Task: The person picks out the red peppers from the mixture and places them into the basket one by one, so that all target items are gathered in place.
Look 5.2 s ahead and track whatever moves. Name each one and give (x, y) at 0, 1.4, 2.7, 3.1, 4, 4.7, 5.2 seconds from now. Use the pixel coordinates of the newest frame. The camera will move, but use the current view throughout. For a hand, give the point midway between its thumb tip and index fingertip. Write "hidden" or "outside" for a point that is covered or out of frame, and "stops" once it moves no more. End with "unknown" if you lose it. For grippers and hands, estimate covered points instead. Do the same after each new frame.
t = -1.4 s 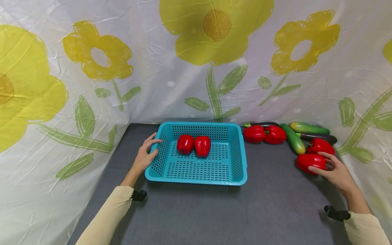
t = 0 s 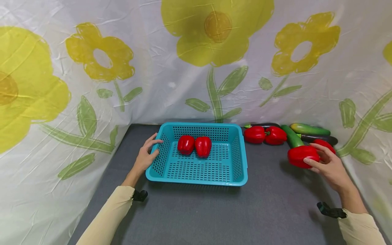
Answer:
red bell pepper: (303, 157) (271, 142) (244, 135) (240, 135) (224, 135) (219, 137) (219, 139)
right hand: (301, 151) (269, 137) (239, 129) (232, 130) (220, 130) (217, 131) (216, 133)

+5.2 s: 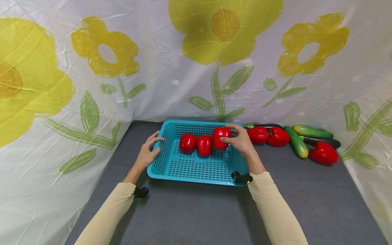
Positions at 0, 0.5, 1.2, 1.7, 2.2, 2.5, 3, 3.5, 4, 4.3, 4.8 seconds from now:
red bell pepper: (222, 138) (222, 139) (226, 146) stops
right hand: (219, 132) (218, 132) (224, 127) (230, 129) (239, 133) (243, 135) (251, 139) (262, 145) (275, 149) (285, 150) (304, 155)

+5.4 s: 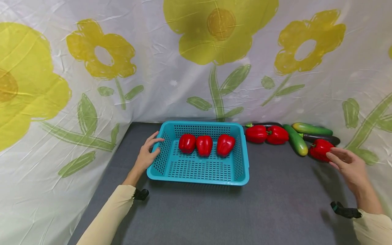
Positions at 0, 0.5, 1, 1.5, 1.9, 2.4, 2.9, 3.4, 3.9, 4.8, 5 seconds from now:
red bell pepper: (323, 150) (323, 150) (323, 150) (323, 150) (322, 150) (324, 152) (325, 147) (317, 144) (306, 142) (284, 141) (280, 140)
right hand: (321, 152) (321, 149) (318, 145) (314, 144) (313, 145) (318, 146) (322, 142) (315, 138) (304, 135) (279, 133) (275, 134)

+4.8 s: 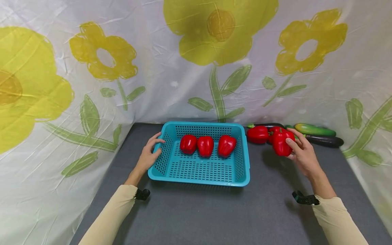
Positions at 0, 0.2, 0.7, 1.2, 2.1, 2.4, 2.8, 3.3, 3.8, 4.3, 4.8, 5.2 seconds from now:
red bell pepper: (284, 142) (279, 141) (273, 141) (264, 138) (253, 136) (248, 135) (239, 136) (231, 136) (224, 135) (215, 134) (202, 141) (193, 147)
right hand: (280, 134) (277, 135) (270, 137) (262, 133) (250, 130) (246, 128) (238, 129) (229, 129) (221, 128) (212, 127) (199, 134) (190, 140)

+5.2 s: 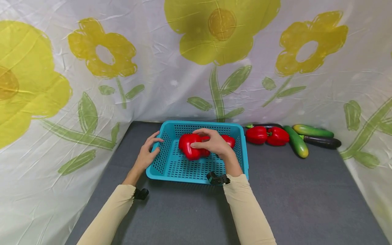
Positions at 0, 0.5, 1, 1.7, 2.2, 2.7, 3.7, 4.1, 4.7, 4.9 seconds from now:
red bell pepper: (192, 146) (189, 150) (186, 157) (182, 163) stops
right hand: (189, 139) (186, 144) (183, 149) (186, 150) (191, 146) (200, 143) (214, 140) (219, 142) (229, 141) (235, 142)

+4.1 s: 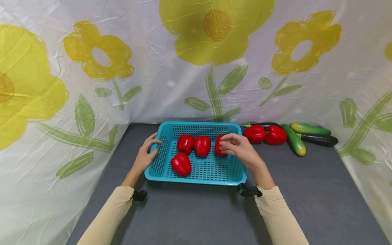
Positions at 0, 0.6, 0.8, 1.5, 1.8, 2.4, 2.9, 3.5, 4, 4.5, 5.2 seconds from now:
right hand: (217, 142) (227, 141) (232, 141) (250, 142) (258, 142) (272, 132) (268, 129) (268, 132) (269, 131) (274, 128) (272, 128)

